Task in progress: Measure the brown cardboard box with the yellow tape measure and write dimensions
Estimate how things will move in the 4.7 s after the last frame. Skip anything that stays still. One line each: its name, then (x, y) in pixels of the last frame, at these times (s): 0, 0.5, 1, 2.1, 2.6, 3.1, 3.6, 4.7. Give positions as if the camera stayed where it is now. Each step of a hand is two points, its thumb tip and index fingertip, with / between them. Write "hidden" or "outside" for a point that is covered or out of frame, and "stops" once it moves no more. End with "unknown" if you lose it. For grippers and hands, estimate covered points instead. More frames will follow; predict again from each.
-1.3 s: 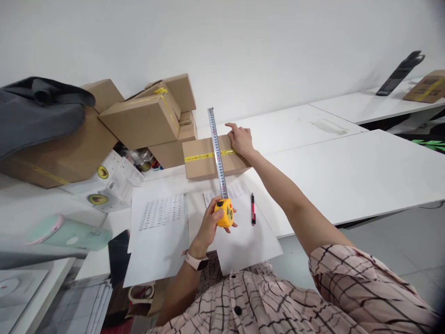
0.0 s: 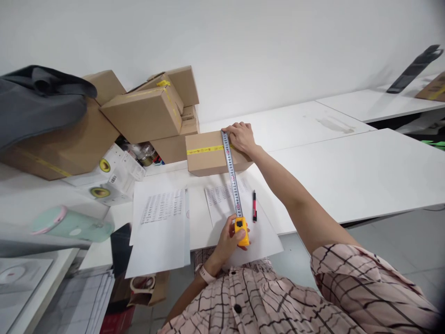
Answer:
brown cardboard box with yellow tape stripe: (218, 152) (217, 156) (220, 170) (219, 163) stops
yellow tape measure: (241, 231) (233, 234) (228, 239) (240, 253) (203, 173) (211, 158) stops
red and black pen: (254, 206) (254, 206) (254, 206) (254, 206) (254, 205) (249, 203) (239, 194) (238, 195)
left hand: (245, 229)/(241, 217) (236, 240)/(230, 220) (234, 244)/(226, 223) (247, 271)/(224, 222) (213, 185)/(193, 161) (215, 172)/(210, 154) (229, 217)/(227, 203) (227, 215)/(227, 205)
right hand: (230, 130)/(223, 131) (224, 139)/(225, 129) (230, 181)/(231, 167) (267, 221)/(270, 223) (248, 200)/(254, 200) (254, 202)/(251, 196) (231, 186)/(229, 192) (227, 194)/(233, 199)

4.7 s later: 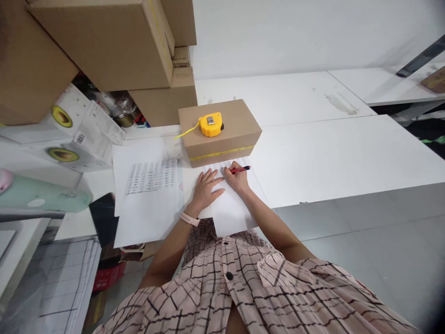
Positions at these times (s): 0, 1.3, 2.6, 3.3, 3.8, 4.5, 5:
yellow tape measure: (211, 124) (211, 124) (211, 124) (212, 121) (225, 145) (155, 130) (163, 126)
red and black pen: (238, 170) (240, 168) (251, 181) (252, 189) stops
left hand: (223, 189)/(223, 179) (222, 189)/(223, 179) (222, 189)/(223, 180) (222, 134)/(205, 107) (230, 142)/(216, 123) (156, 121)/(155, 126) (170, 121)/(166, 126)
right hand: (226, 168)/(231, 173) (227, 169)/(233, 172) (245, 177)/(242, 173) (262, 180)/(254, 176) (267, 137)/(259, 134) (244, 111)/(250, 115) (246, 108)/(252, 114)

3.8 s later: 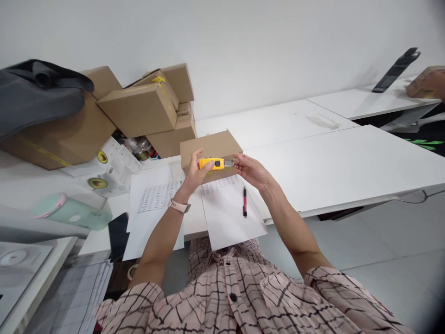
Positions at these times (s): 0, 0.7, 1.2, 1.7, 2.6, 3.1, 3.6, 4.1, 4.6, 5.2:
yellow tape measure: (211, 164) (163, 159) (168, 155) (215, 190) (218, 174) (184, 185) (179, 163) (218, 183) (225, 187) (215, 205)
left hand: (212, 161)/(203, 149) (163, 153)/(163, 156) (171, 151)/(170, 155) (211, 178)/(219, 182) (216, 160)/(222, 167) (189, 181)/(183, 178) (176, 155)/(177, 154) (221, 177)/(221, 175) (230, 183)/(227, 180) (220, 206)/(214, 196)
right hand: (238, 154)/(234, 153) (230, 138)/(235, 141) (231, 136)/(236, 140) (209, 130)/(210, 135) (206, 135)/(206, 137) (248, 132)/(242, 138) (226, 123)/(231, 133) (217, 118)/(219, 127) (211, 122)/(220, 126) (218, 136)/(224, 138)

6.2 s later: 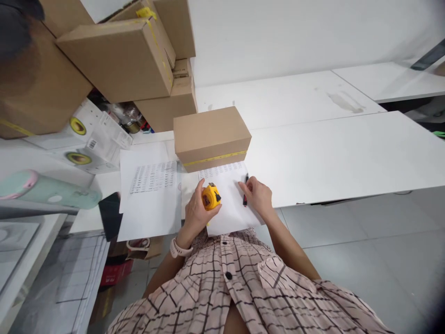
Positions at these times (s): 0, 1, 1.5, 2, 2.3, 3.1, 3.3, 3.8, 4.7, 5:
yellow tape measure: (211, 197) (203, 187) stops
red and black pen: (245, 190) (234, 170) (235, 167) (234, 168) (235, 168) (236, 167) (235, 167) (236, 167) (235, 168) (246, 174)
left hand: (218, 204)/(204, 179) (235, 199)/(230, 184) (233, 198)/(231, 184) (233, 198)/(231, 183) (233, 198)/(231, 183) (233, 197)/(231, 184) (233, 197)/(231, 184) (233, 197)/(231, 184) (233, 198)/(231, 184) (231, 197)/(233, 189)
right hand: (238, 183)/(245, 189) (222, 166)/(224, 168) (224, 167)/(229, 171) (224, 168)/(229, 173) (224, 168)/(230, 173) (226, 168)/(230, 172) (226, 167)/(230, 172) (226, 168)/(230, 172) (226, 167)/(231, 172) (241, 169)/(240, 168)

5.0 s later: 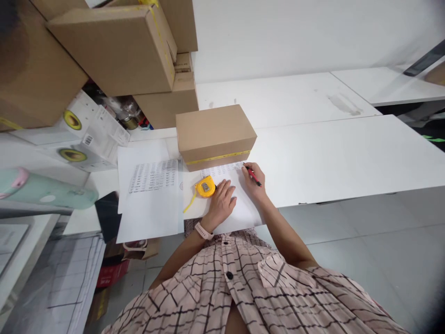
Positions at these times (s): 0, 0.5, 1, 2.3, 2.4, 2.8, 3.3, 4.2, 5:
yellow tape measure: (206, 187) (208, 186) (217, 181) (187, 163) (215, 190) (227, 153) (230, 160) (178, 163) (193, 152)
red and black pen: (252, 174) (257, 181) stops
left hand: (235, 197)/(237, 189) (215, 192)/(208, 178) (222, 186)/(214, 164) (194, 163)/(195, 149) (218, 190)/(222, 174) (223, 135)/(229, 143) (229, 146)/(232, 152) (185, 159)/(176, 153) (201, 150)/(191, 139)
right hand: (245, 169)/(244, 168) (266, 178)/(257, 170) (239, 166)/(239, 169) (243, 96)/(247, 106) (229, 99)/(234, 106) (220, 97)/(213, 99) (213, 106)/(212, 114) (252, 129)/(245, 122) (240, 95)/(232, 103)

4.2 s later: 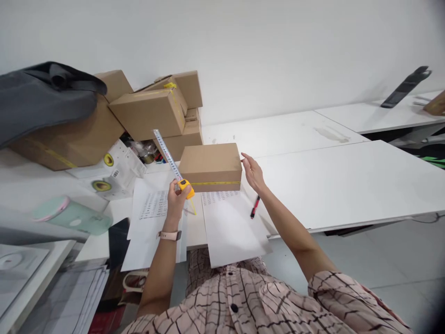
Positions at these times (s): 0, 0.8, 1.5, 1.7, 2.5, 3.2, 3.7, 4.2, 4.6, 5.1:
yellow tape measure: (185, 189) (196, 179) (238, 202) (239, 202) (226, 227) (232, 239) (205, 213) (202, 211) stops
red and black pen: (255, 206) (255, 206) (255, 206) (255, 206) (255, 206) (255, 206) (256, 204) (260, 194) (241, 197) (243, 193)
left hand: (190, 185)/(183, 181) (202, 177)/(195, 169) (242, 199)/(238, 194) (243, 200)/(238, 193) (234, 236)/(224, 217) (240, 252)/(232, 222) (211, 219)/(200, 199) (236, 227)/(234, 210) (243, 230)/(237, 210) (242, 228)/(236, 210)
right hand: (245, 160)/(241, 154) (233, 136)/(228, 141) (224, 132)/(228, 141) (222, 135)/(228, 140) (224, 150)/(231, 150) (259, 175)/(252, 182) (253, 201)/(261, 197) (256, 198)/(255, 190) (230, 191)/(229, 195) (231, 192)/(237, 196)

